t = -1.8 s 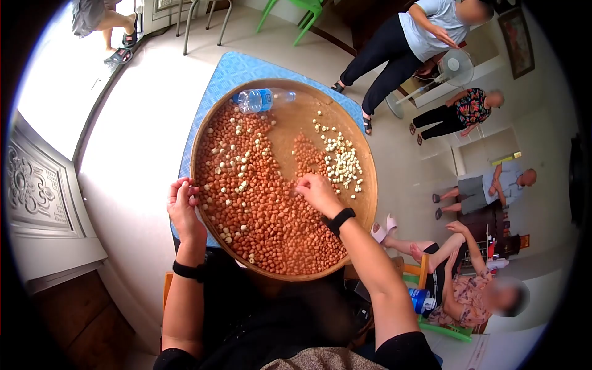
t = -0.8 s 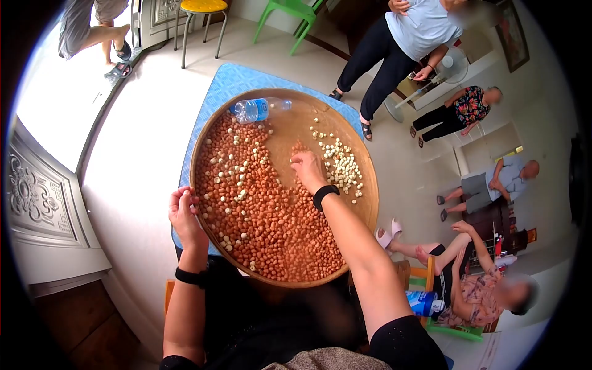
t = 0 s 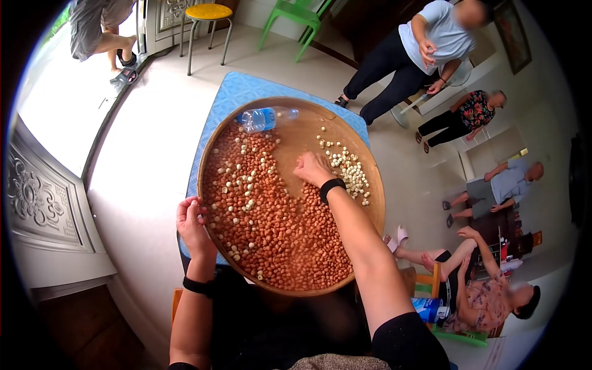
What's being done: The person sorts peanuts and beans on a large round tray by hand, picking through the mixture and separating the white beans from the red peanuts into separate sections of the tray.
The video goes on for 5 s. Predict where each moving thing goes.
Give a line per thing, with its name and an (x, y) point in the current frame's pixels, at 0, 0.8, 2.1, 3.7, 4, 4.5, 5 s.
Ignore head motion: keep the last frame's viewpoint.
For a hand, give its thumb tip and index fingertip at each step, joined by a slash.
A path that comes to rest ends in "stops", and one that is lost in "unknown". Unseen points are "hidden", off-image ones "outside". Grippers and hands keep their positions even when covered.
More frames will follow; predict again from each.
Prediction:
right hand: (297, 170)/(300, 168) (298, 172)/(300, 167) (298, 173)/(303, 169) (299, 175)/(300, 175) (323, 169)/(327, 172) (296, 185)/(297, 186) (286, 189)/(290, 190)

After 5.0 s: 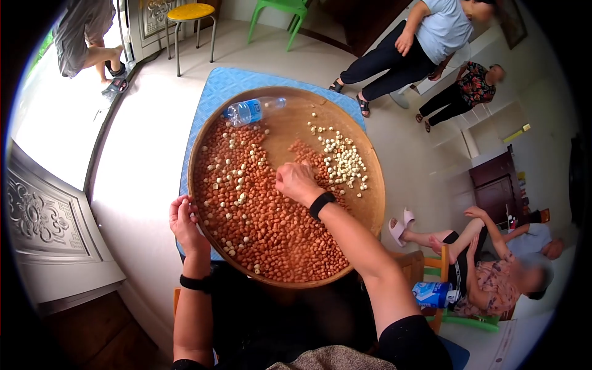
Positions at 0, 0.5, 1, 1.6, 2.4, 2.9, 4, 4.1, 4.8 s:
white bean: hidden hidden hidden hidden hidden hidden (278, 161) (297, 162) hidden
right hand: (278, 180)/(283, 180) (284, 184)/(286, 184) (280, 178)/(281, 175) (334, 153)/(337, 154) (261, 165)/(263, 159) (265, 165)/(263, 160) (280, 162)/(278, 161) (298, 163)/(297, 162) (349, 188)/(349, 188)

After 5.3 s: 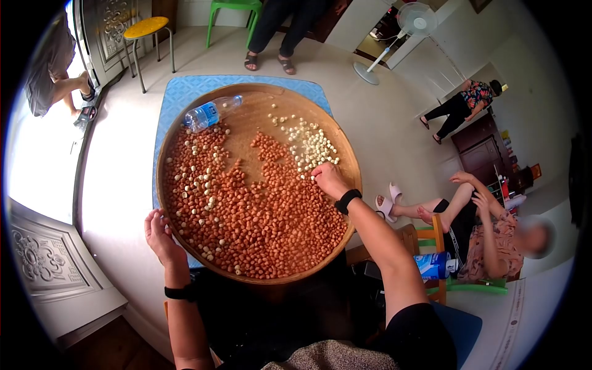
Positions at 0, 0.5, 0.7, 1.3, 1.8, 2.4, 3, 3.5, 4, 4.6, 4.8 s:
right hand: (316, 175)/(313, 175) (314, 174)/(316, 175) (323, 165)/(324, 169) (304, 174)/(307, 176) (307, 175)/(309, 177) (327, 158)/(333, 169) (302, 172)/(302, 171) (330, 154)/(329, 155) (316, 163)/(315, 163) (286, 164)/(274, 143) (305, 158)/(297, 149)

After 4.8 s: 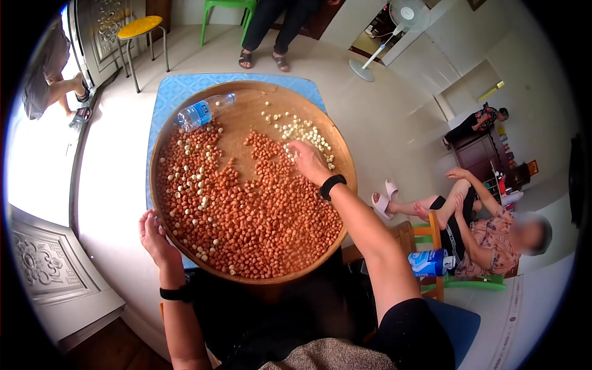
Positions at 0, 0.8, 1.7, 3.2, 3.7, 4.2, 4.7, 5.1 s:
right hand: (299, 155)/(290, 146) (293, 160)/(289, 156) (297, 166)/(297, 164) (301, 151)/(302, 146) (287, 145)/(285, 141) (306, 133)/(306, 131) (303, 144)/(299, 145) (303, 154)/(298, 153)

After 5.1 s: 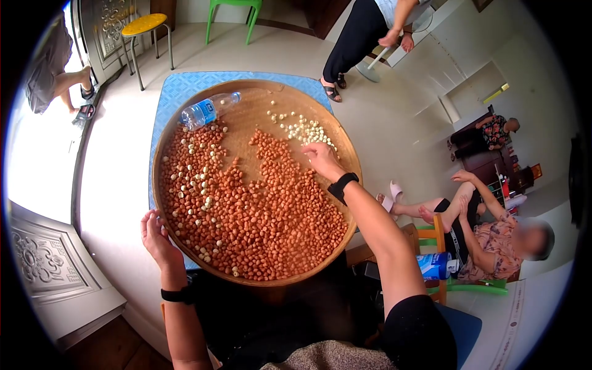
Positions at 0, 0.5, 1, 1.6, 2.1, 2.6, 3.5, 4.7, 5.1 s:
right hand: (309, 154)/(303, 153) (322, 172)/(315, 169) (338, 175)/(332, 173) (292, 199)/(293, 183) (293, 223)/(290, 219) (252, 230)/(240, 207) (210, 206)/(203, 200) (274, 207)/(276, 207) (261, 212)/(261, 215)

